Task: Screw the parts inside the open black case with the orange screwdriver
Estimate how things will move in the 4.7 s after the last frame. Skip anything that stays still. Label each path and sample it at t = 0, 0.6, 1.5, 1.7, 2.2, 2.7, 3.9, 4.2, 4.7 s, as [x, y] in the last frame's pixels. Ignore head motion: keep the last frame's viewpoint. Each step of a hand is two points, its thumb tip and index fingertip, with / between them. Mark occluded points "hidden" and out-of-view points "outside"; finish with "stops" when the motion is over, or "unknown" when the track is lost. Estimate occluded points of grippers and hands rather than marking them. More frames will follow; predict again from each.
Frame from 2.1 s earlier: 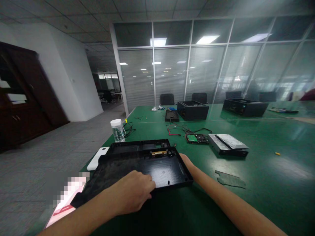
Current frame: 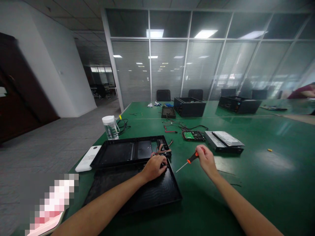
black case panel with gold strip: [136, 187] [136, 187] [136, 187] [136, 187] [136, 187] [134, 189] [138, 153] stops
black case panel with ribbon cable: [133, 152] [133, 152] [133, 152] [133, 152] [133, 152] [131, 154] [123, 196] [124, 200] [127, 195]
orange screwdriver: [190, 161] [180, 159] [169, 154] [169, 154] [196, 137] [184, 202] [178, 151] [201, 155] [193, 150]
left hand: [165, 167]/[167, 163] [166, 167]/[168, 162] [166, 167]/[168, 162] [166, 167]/[168, 162] [169, 172]/[170, 172] [158, 159]/[157, 156] [129, 229]/[129, 223] [130, 231]/[133, 224] [138, 167]/[142, 156]
right hand: [198, 147]/[196, 151] [189, 152]/[188, 153] [164, 146]/[170, 144] [165, 147]/[174, 147] [203, 139]/[202, 143] [179, 196]/[179, 193] [174, 159]/[170, 151] [204, 155]/[202, 151] [194, 157]/[195, 151]

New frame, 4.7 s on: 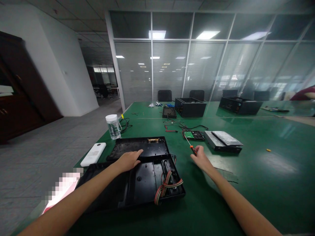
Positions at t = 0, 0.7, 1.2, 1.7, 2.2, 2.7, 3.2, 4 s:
orange screwdriver: [192, 147] [193, 155] [191, 154] [180, 155] [179, 155] [177, 156] [170, 151] [180, 148]
left hand: [140, 161]/[143, 151] [149, 165]/[148, 167] [166, 161]/[168, 162] stops
right hand: [192, 154]/[194, 148] [203, 144]/[200, 150] [201, 144]/[196, 148] [190, 149]/[188, 149] [189, 152]/[187, 151] [187, 152]/[185, 152] [168, 142]/[173, 144] [186, 138]/[186, 145]

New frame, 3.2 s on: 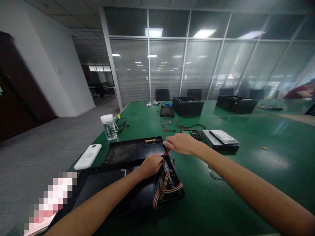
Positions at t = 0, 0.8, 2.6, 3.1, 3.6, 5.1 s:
black case panel with gold strip: [135, 151] [135, 151] [137, 160] [133, 192] [134, 184] [134, 184]
orange screwdriver: [166, 153] [177, 148] [174, 176] [188, 159] [190, 154] [181, 155]
left hand: [162, 164]/[162, 163] [161, 164]/[163, 163] [143, 185]/[141, 182] [135, 225]/[134, 221] [163, 167]/[166, 165] [163, 165]/[164, 162]
right hand: [164, 143]/[169, 145] [183, 139]/[184, 145] [175, 173]/[172, 172] [187, 155]/[185, 153] [187, 153]/[185, 153] [190, 145]/[189, 149]

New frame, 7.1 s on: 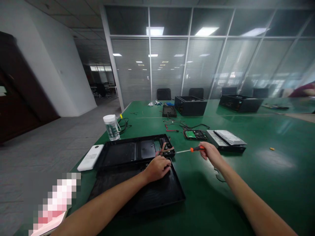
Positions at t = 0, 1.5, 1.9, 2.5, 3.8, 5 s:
black case panel with ribbon cable: [136, 151] [137, 164] [134, 196] [131, 187] [129, 184] [129, 184]
orange screwdriver: [192, 149] hidden [184, 162] [191, 155] [188, 157] [187, 156]
left hand: [170, 169]/[171, 167] [152, 189]/[152, 185] [145, 232]/[147, 230] [151, 169]/[152, 170] [166, 161]/[168, 161] [165, 163]/[168, 163]

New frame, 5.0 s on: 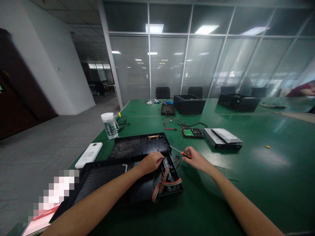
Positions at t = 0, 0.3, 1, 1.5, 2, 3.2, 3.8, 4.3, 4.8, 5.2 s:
orange screwdriver: [183, 153] [182, 154] [176, 155] [176, 154] [171, 153] [167, 152] [164, 151] [165, 149] [166, 150] [190, 140]
right hand: [184, 157]/[185, 153] [189, 150]/[189, 150] [185, 149]/[185, 153] [185, 148]/[185, 153] [177, 148]/[178, 151] [167, 146]/[173, 144] [160, 144]/[165, 144] [160, 141]/[169, 140] [166, 142]/[175, 145] [198, 143]/[194, 147]

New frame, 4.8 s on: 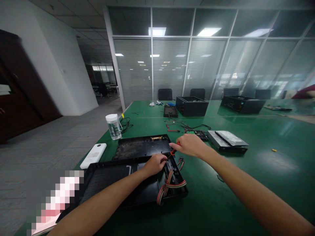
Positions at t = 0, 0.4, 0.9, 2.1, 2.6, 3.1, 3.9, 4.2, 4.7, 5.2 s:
black case panel with gold strip: [144, 147] [144, 147] [144, 147] [137, 173] [142, 187] [141, 184] stops
black case panel with ribbon cable: [130, 182] [130, 182] [133, 183] [140, 150] stops
orange screwdriver: [172, 152] [195, 142] [201, 167] hidden [194, 157] [193, 152] [182, 159] [184, 157] [187, 146] [184, 159]
left hand: [165, 162]/[168, 162] [166, 162]/[169, 162] [146, 170]/[149, 167] [136, 208]/[137, 207] [148, 217]/[144, 208] [170, 167]/[170, 168] [171, 162]/[173, 165] [172, 163]/[173, 165] [170, 164]/[173, 167] [168, 165]/[171, 161]
right hand: [172, 144]/[181, 147] [203, 146]/[199, 149] [192, 163]/[190, 166] [176, 165]/[170, 162] [199, 157]/[195, 152] [194, 154]/[191, 153] [179, 166]/[180, 171] [181, 162]/[185, 168] [197, 150]/[196, 149] [192, 153]/[191, 156]

